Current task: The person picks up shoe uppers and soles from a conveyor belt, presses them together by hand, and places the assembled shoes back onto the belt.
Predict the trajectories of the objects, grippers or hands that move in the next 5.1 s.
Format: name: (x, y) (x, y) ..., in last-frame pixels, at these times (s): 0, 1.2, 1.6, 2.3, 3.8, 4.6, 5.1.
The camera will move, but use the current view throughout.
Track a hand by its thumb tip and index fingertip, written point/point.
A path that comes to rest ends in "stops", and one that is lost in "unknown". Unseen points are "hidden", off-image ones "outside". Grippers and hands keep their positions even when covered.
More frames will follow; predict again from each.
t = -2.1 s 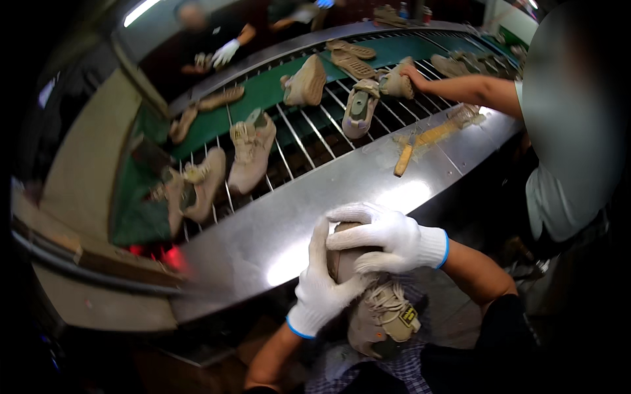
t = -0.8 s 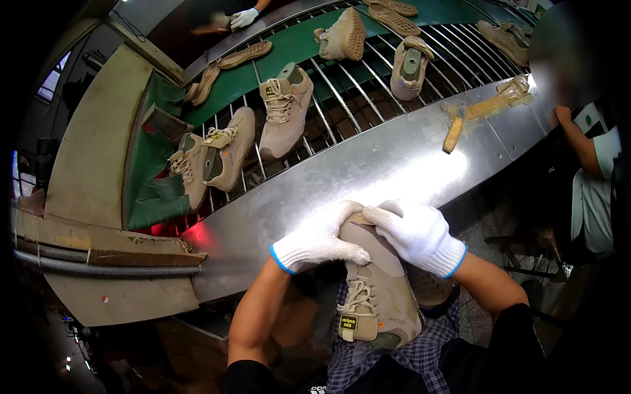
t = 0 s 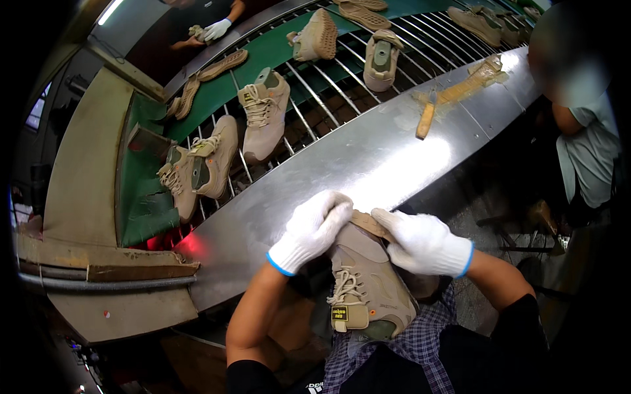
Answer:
beige lace-up sneaker with tan sole: (371, 276) (358, 278) (356, 275) (361, 287) (250, 215) (252, 211) (231, 201)
left hand: (348, 214)/(346, 202) (301, 200)/(315, 197) (298, 199)/(314, 193) (357, 243)/(340, 214) (240, 265)/(200, 207) (222, 240)/(188, 202) (237, 226)/(202, 191)
right hand: (391, 247)/(380, 211) (353, 278)/(343, 222) (331, 261)/(316, 199) (373, 245)/(380, 253) (321, 268)/(297, 199) (341, 110)/(296, 102) (263, 120)/(223, 112)

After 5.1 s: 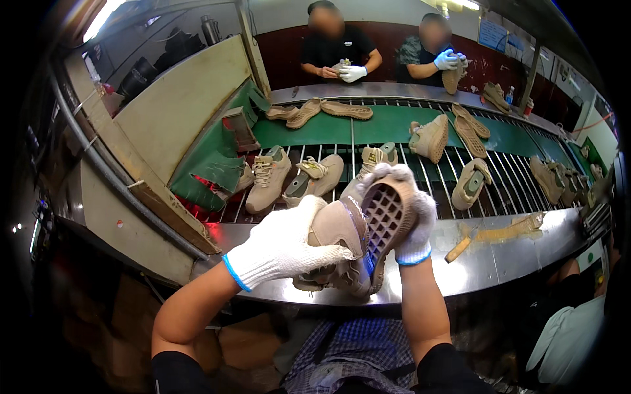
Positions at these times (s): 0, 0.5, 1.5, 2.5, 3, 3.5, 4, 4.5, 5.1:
beige lace-up sneaker with tan sole: (355, 234) (359, 235) (327, 225) (328, 231) (388, 330) (364, 343) (341, 345) stops
left hand: (346, 255)/(319, 209) (366, 245)/(329, 207) (334, 211)/(313, 161) (322, 245)/(308, 179) (366, 370)/(387, 344) outside/(362, 390) (312, 388)/(327, 388) (320, 390)/(338, 389) (315, 387)/(332, 385)
right hand: (420, 200)/(395, 174) (387, 202)/(360, 173) (365, 240)/(357, 224) (375, 250)/(378, 221) (427, 351)/(444, 315) (387, 380)/(406, 361) (352, 385)/outside (346, 385)/outside (356, 334)/(380, 349)

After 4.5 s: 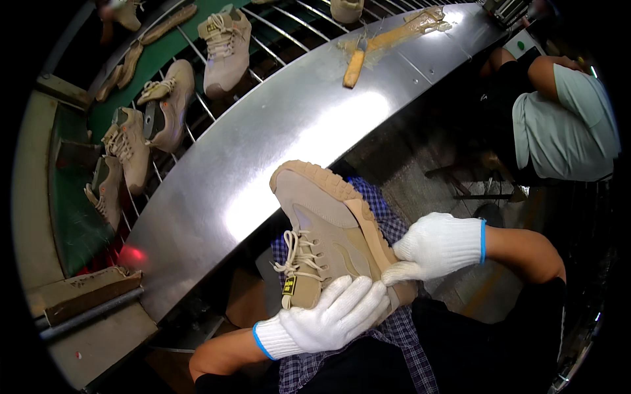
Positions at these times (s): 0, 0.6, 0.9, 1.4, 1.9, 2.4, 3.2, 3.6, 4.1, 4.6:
beige lace-up sneaker with tan sole: (337, 241) (335, 241) (331, 240) (326, 208) (293, 12) stops
left hand: (366, 310)/(382, 296) (358, 313)/(372, 297) (355, 313)/(368, 298) (323, 307)/(330, 289) (231, 260)/(218, 250) (191, 194)/(179, 188) (188, 199)/(178, 194) (188, 197)/(178, 192) (186, 203)/(176, 197) (180, 210)/(170, 203)
right hand: (385, 283)/(425, 264) (345, 222)/(382, 216) (371, 267)/(397, 255) (347, 198)/(320, 169) (273, 69)/(285, 47) (248, 157)/(247, 145) (246, 162)/(242, 148) (248, 159)/(242, 146) (238, 168)/(237, 156) (230, 171)/(230, 159)

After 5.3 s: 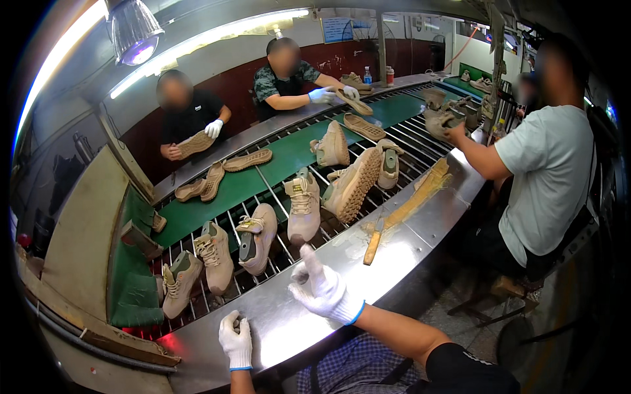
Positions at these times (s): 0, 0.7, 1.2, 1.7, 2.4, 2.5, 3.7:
right hand: (296, 285)/(310, 241) (290, 299)/(287, 279) (288, 312)/(285, 305) (292, 312)/(288, 304) (291, 307)/(290, 299) (291, 307)/(290, 300) (279, 313)/(278, 305)

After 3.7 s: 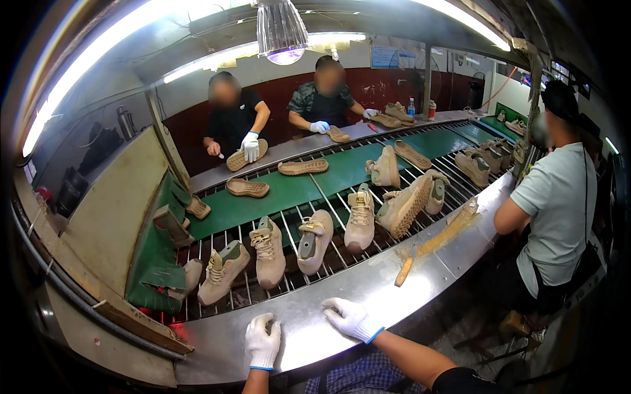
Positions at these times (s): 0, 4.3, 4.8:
left hand: (277, 324)/(271, 318) (121, 384)/(113, 358) (233, 324)/(233, 317)
right hand: (328, 312)/(326, 304) (302, 322)/(301, 313) (302, 321)/(302, 314)

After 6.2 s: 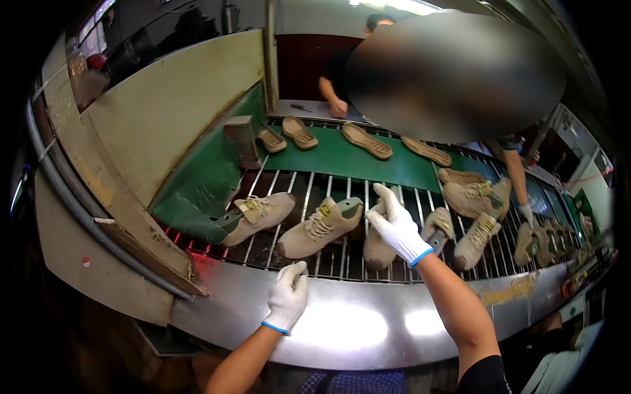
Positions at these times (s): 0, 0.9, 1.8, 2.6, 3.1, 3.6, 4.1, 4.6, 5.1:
tan rubber sole with grid pattern: (270, 139) (269, 132) (297, 219) (319, 331) (325, 327) (320, 327) (315, 324) (320, 325) (311, 324)
left hand: (304, 276)/(304, 265) (296, 245)/(290, 228) (269, 222)/(269, 215) (309, 299)/(305, 286) (306, 299)/(300, 283) (301, 297)/(296, 282) (298, 297)/(295, 282) (306, 298)/(303, 283) (295, 296)/(292, 280)
right hand: (371, 215)/(379, 189) (277, 152)/(274, 141) (288, 263)/(273, 230) (338, 292)/(345, 279) (337, 274)/(338, 264) (334, 273)/(335, 263) (446, 235)/(464, 226) (454, 255)/(471, 257) (440, 243)/(464, 237)

